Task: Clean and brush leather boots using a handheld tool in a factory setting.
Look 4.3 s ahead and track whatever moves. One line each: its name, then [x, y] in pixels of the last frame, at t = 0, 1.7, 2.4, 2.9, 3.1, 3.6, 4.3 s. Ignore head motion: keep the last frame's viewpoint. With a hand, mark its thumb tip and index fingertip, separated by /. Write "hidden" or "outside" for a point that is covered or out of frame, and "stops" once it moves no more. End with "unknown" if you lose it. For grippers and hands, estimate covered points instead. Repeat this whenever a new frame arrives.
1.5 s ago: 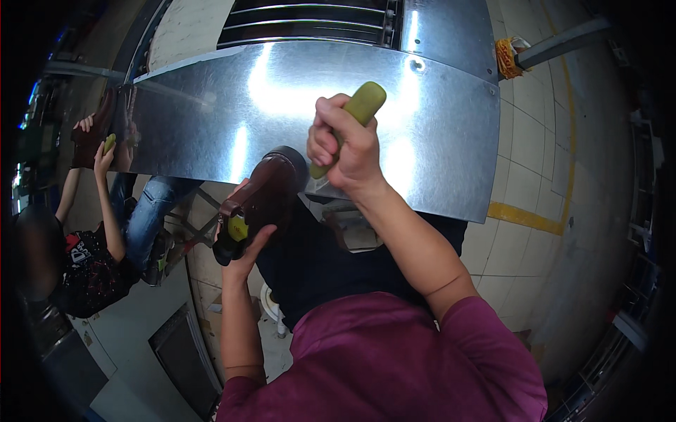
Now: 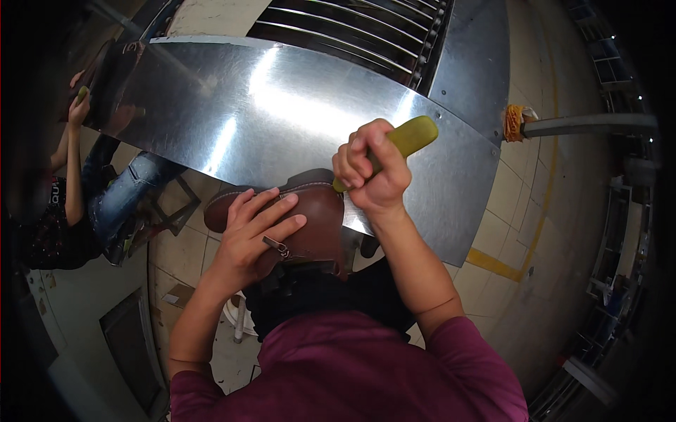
olive-green handheld tool: [389, 150] [391, 125] [391, 136] [406, 160] [397, 153] [370, 138] [396, 143]
brown leather boot with green last: [290, 224] [309, 216] [305, 171] [262, 235] [280, 241] [272, 243] [278, 236]
left hand: [281, 241]/[303, 220] [303, 223]/[328, 206] [325, 251]/[277, 176] [261, 283]/[238, 256] [283, 290]/[259, 263] [275, 297]/[258, 275] [278, 284]/[264, 274]
right hand: [386, 128]/[367, 147] [368, 93]/[368, 111] [387, 104]/[372, 114] [413, 128]/[388, 120] [388, 122]/[370, 135] [346, 125]/[339, 141] [405, 116]/[375, 125]

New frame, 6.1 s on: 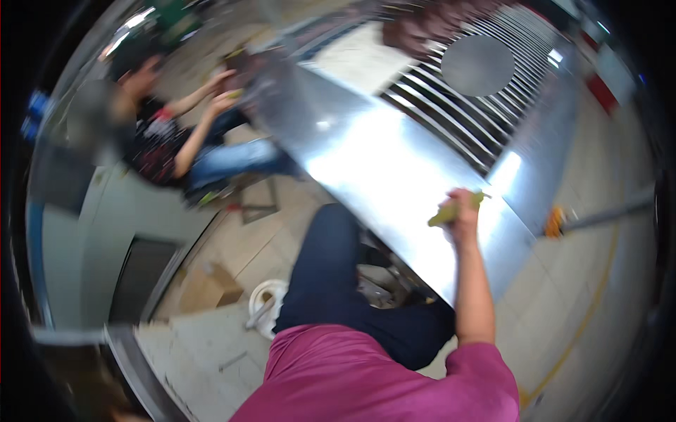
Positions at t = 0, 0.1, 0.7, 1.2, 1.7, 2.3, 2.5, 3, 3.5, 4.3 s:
olive-green handheld tool: [455, 209] [465, 215] [466, 218] [467, 224] [470, 220] [466, 214] [462, 218] [475, 216] [477, 215] [448, 242]
brown leather boot with blue last: [406, 39] [406, 39] [406, 39] [406, 39] [406, 39] [419, 48] [413, 71] [399, 209] [397, 212] [403, 205]
left hand: [295, 97]/[214, 126] [169, 196]/[108, 250] [207, 126]/[190, 120] [407, 66]/[408, 53] [395, 25]/[413, 22] [390, 47]/[394, 35] [397, 90]/[392, 78] [387, 209]/[388, 212] [387, 213]/[392, 212] [390, 203]/[397, 203]
right hand: [466, 192]/[458, 196] [467, 197]/[456, 203] [468, 201]/[457, 205] [455, 211]/[453, 210] [452, 206]/[459, 202] [452, 202]/[453, 202] [453, 204]/[451, 204] [475, 194]/[468, 194] [481, 192]/[475, 192] [446, 220]/[445, 206]

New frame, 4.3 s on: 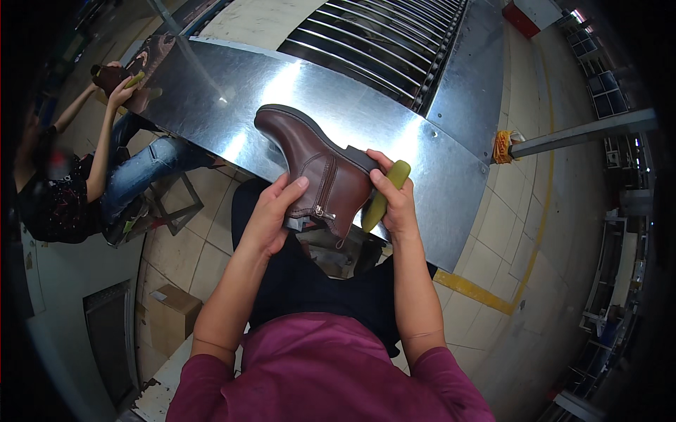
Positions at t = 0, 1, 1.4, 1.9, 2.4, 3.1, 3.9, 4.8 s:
olive-green handheld tool: [386, 195] [378, 200] [413, 173] [401, 150] [394, 132] [383, 116] [378, 149] [350, 140]
brown leather boot with blue last: [319, 171] [320, 164] [333, 159] [323, 172] [314, 181] [317, 179] [284, 232] [284, 227]
left hand: [302, 177]/[312, 171] [311, 209]/[306, 140] [324, 173]/[338, 127] [321, 181]/[315, 143] [324, 196]/[308, 160] [317, 187]/[306, 156] [278, 237]/[274, 213] [279, 228]/[279, 201]
right hand: [375, 172]/[368, 155] [377, 173]/[360, 163] [425, 144]/[404, 139] [404, 119]/[383, 125] [383, 102]/[370, 114] [381, 91]/[371, 96] [387, 121]/[364, 138] [337, 122]/[328, 140]

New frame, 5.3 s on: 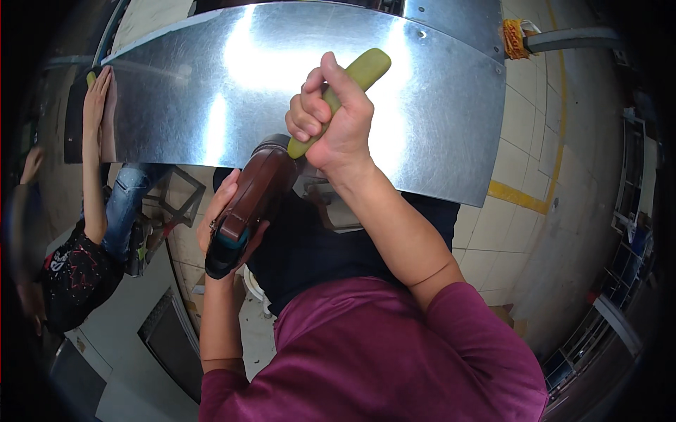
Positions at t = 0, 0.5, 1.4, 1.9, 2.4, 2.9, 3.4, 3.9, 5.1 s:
olive-green handheld tool: [338, 101] [320, 74] [424, 132] [450, 165] [436, 155] [436, 151] [433, 66] [436, 35] [438, 79]
brown leather boot with blue last: [254, 200] [250, 191] [300, 128] [295, 99] [307, 109] [307, 92] [308, 165] [318, 166] [302, 163]
left hand: [267, 217]/[237, 181] [260, 207]/[235, 159] [306, 81]/[265, 64] [172, 100]/[190, 46] [246, 82]/[237, 79] [253, 85]/[253, 69] [299, 215]/[277, 181] [314, 223]/[295, 194] [293, 199]/[286, 172]
right hand: [337, 55]/[317, 87] [294, 44]/[288, 77] [418, 105]/[396, 129] [444, 143]/[423, 124] [424, 136]/[413, 106] [426, 128]/[418, 101] [410, 42]/[397, 41] outside/[392, 17] [412, 52]/[383, 72]

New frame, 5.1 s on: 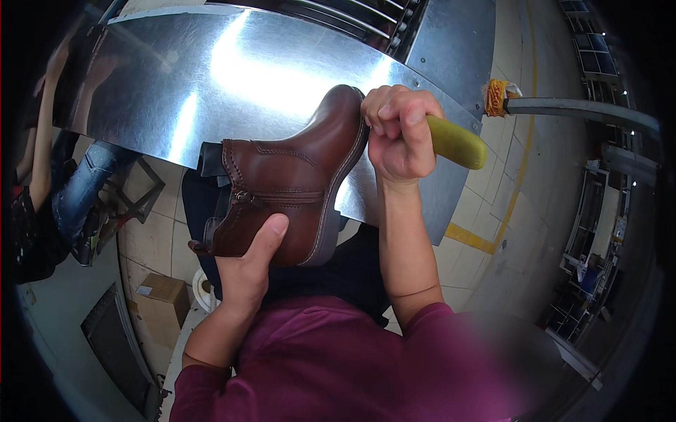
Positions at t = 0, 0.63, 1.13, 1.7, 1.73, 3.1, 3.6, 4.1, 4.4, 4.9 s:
olive-green handheld tool: [433, 135] [368, 176] [424, 105] [397, 96] [398, 93] [434, 94] [424, 94] [381, 120] [378, 122] [369, 113]
brown leather boot with blue last: [290, 185] [266, 168] [290, 141] outside outside hidden hidden hidden hidden hidden
left hand: [278, 218]/[272, 191] [237, 198]/[238, 177] [213, 178]/[217, 164] outside outside outside outside [104, 411]/[101, 420] [79, 297]/[68, 297] [410, 354]/[433, 332]
right hand: [419, 109]/[386, 118] [330, 163]/[320, 163] [378, 80]/[375, 70] [402, 71]/[381, 70] [402, 69]/[381, 70] [439, 70]/[414, 71] [410, 78]/[397, 73] [376, 99]/[365, 99] [367, 97]/[360, 96] [364, 90]/[360, 91]

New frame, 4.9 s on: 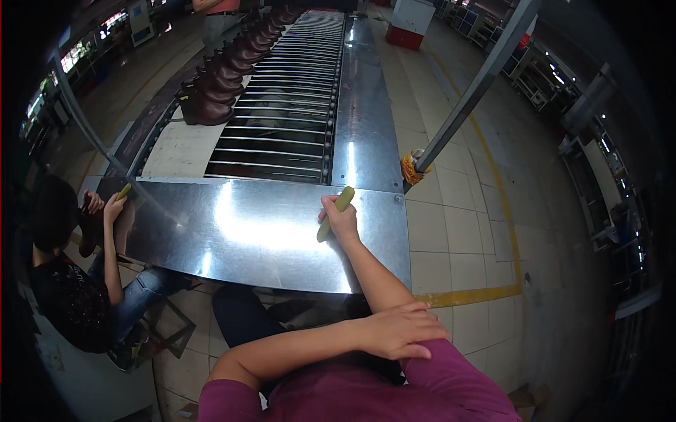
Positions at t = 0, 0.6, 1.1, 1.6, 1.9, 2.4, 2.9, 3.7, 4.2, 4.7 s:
olive-green handheld tool: [335, 213] [342, 207] [327, 213] [315, 214] [325, 217] [326, 213] [327, 207] [329, 216] [331, 216] [334, 221]
left hand: [427, 356]/[442, 332] [329, 237]/[320, 215] [315, 229]/[311, 216] [303, 229]/[299, 218] [311, 232]/[306, 221] [316, 228]/[307, 216] [310, 225]/[313, 212] [316, 229]/[314, 218] [320, 227]/[318, 215] [321, 230]/[322, 217]
right hand: [324, 199]/[324, 202] [335, 194]/[331, 200] [337, 199]/[331, 207] [317, 201]/[317, 206] [331, 203]/[326, 213] [336, 199]/[331, 209] [341, 197]/[334, 207] [339, 199]/[335, 198] [339, 202]/[343, 186] [338, 200]/[339, 190]

